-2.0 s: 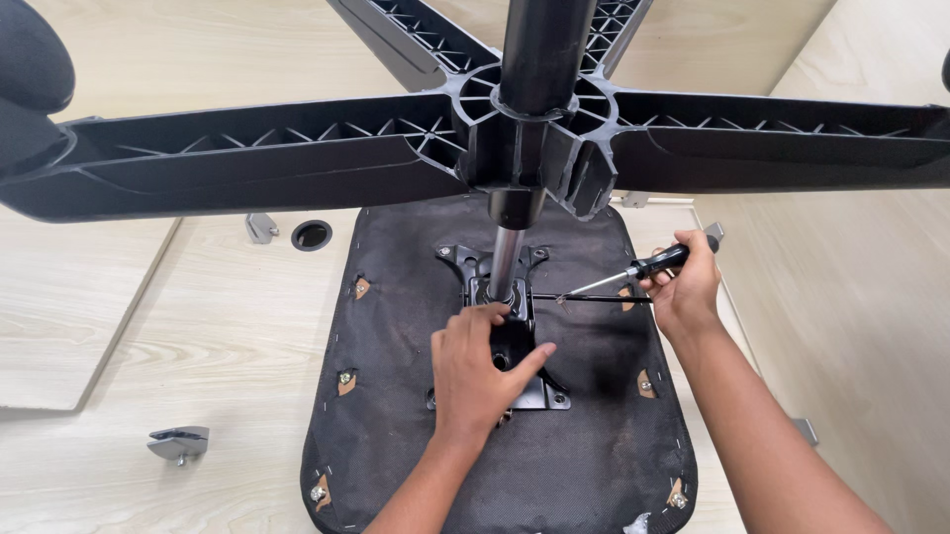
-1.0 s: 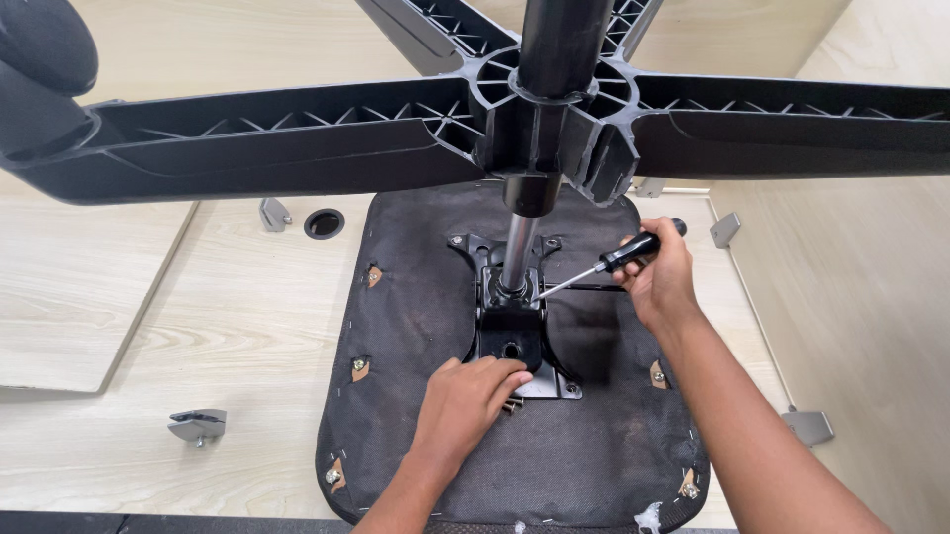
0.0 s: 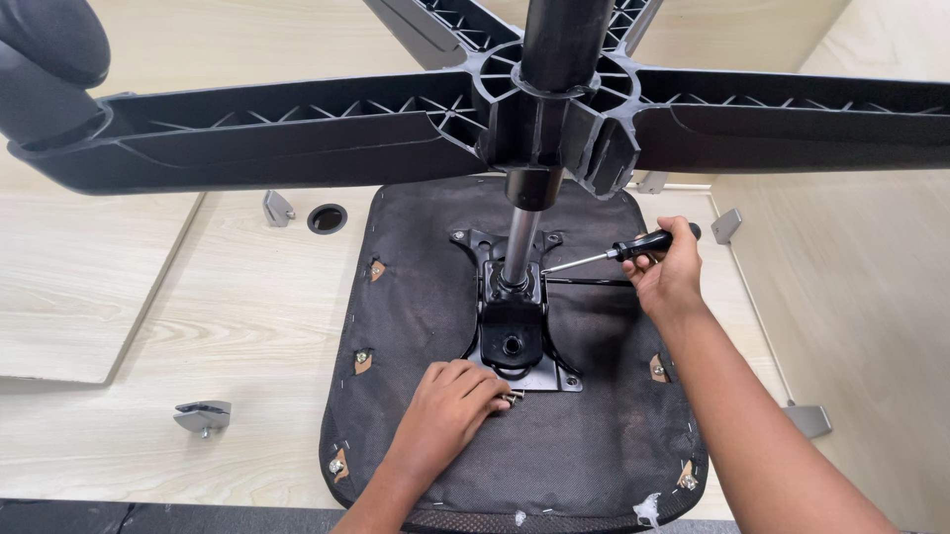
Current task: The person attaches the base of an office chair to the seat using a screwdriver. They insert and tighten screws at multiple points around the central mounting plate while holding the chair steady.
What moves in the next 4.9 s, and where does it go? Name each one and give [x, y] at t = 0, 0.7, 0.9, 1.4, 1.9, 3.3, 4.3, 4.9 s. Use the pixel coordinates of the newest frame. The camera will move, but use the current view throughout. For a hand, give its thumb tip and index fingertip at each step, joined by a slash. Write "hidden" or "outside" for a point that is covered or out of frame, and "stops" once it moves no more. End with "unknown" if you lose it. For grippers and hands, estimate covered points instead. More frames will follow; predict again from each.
black-handled screwdriver: [625, 251] [621, 238] [608, 236] [565, 289] [472, 324] [381, 229] [387, 228] [390, 217]
left hand: [510, 405]/[504, 389] [502, 415]/[510, 394] [509, 422]/[511, 390] [486, 351]/[471, 318] [485, 330]/[479, 292] [400, 227]/[396, 223] [403, 221]/[395, 218] [409, 212]/[400, 209]
right hand: [664, 220]/[661, 238] [670, 216]/[661, 234] [649, 216]/[635, 228] [534, 296]/[564, 279] [466, 342]/[449, 302] [481, 319]/[530, 265] stops

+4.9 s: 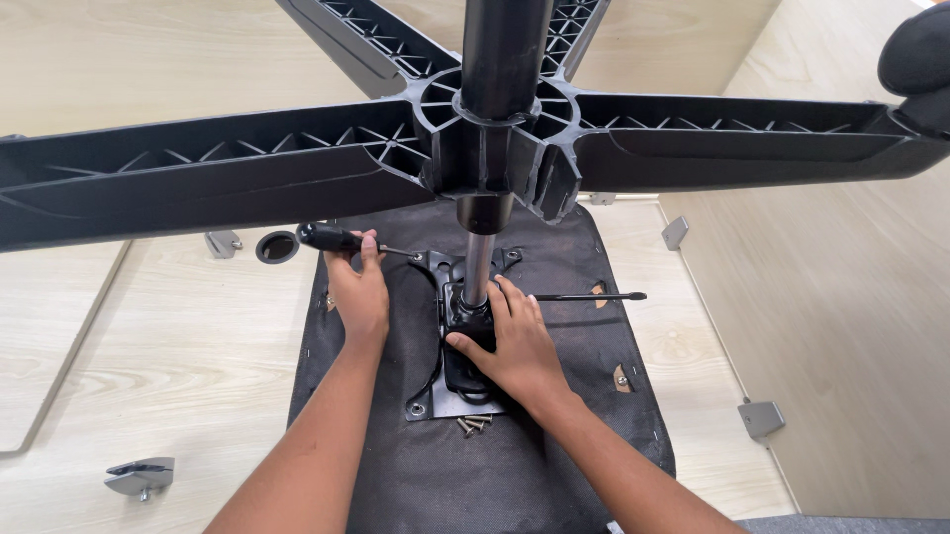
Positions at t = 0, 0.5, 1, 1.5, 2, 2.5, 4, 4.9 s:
black-handled screwdriver: [350, 242] [386, 225] [383, 227] [389, 223] [404, 221] [384, 227] [404, 223] [403, 214]
left hand: [369, 236]/[361, 233] [404, 225]/[394, 224] [393, 207]/[384, 207] [410, 210]/[398, 206] [432, 218]/[410, 217] [397, 219]/[397, 215] [418, 226]/[416, 220] [420, 206]/[413, 206]

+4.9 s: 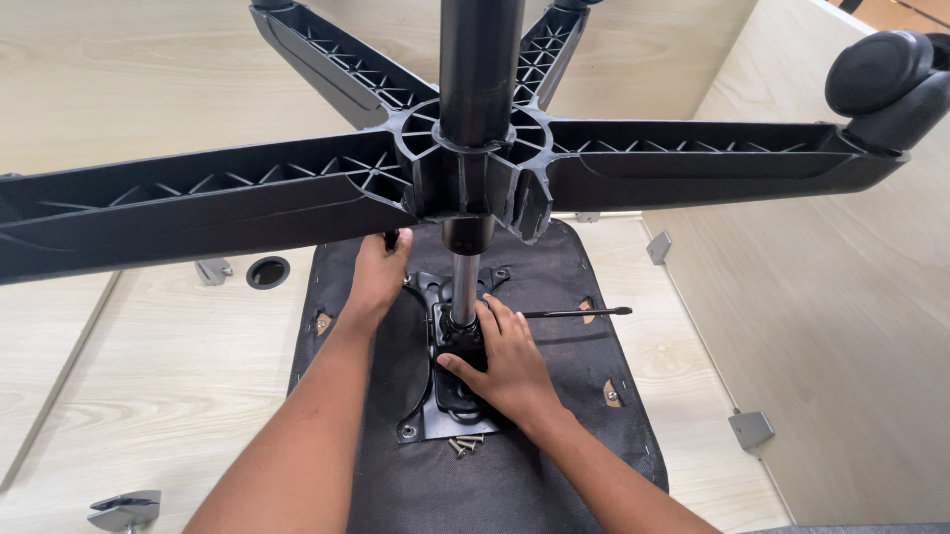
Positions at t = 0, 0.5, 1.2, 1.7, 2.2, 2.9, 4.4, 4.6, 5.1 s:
left hand: [407, 231]/[402, 231] [423, 248]/[408, 242] [402, 241]/[402, 238] [417, 240]/[401, 237] [411, 236]/[407, 234] [406, 227]/[401, 233] [414, 235]/[402, 242] [421, 232]/[403, 231] [415, 237]/[404, 241]

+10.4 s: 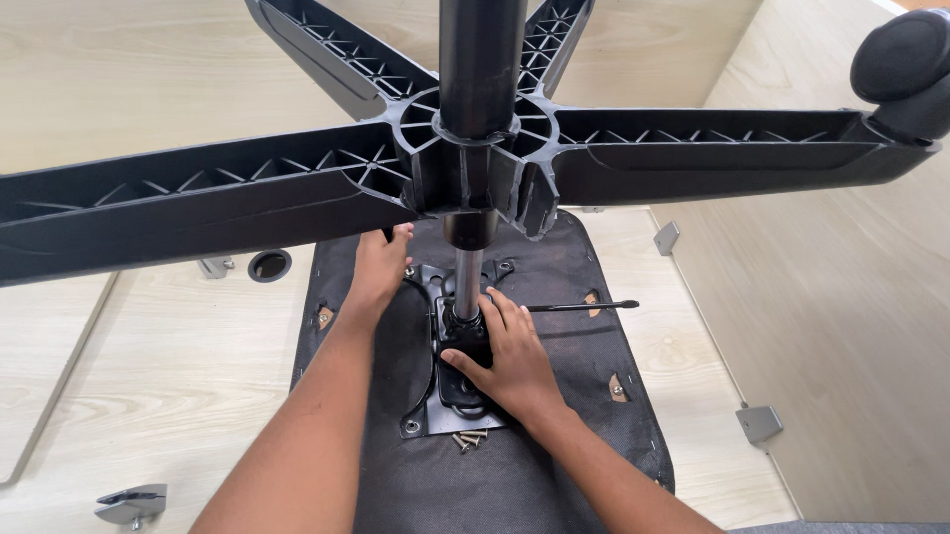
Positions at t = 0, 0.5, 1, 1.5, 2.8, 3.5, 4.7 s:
left hand: [403, 221]/[408, 224] [421, 233]/[407, 229] [412, 226]/[412, 223] [417, 224]/[409, 215] [432, 226]/[412, 230] [404, 224]/[405, 234] [422, 221]/[416, 223]

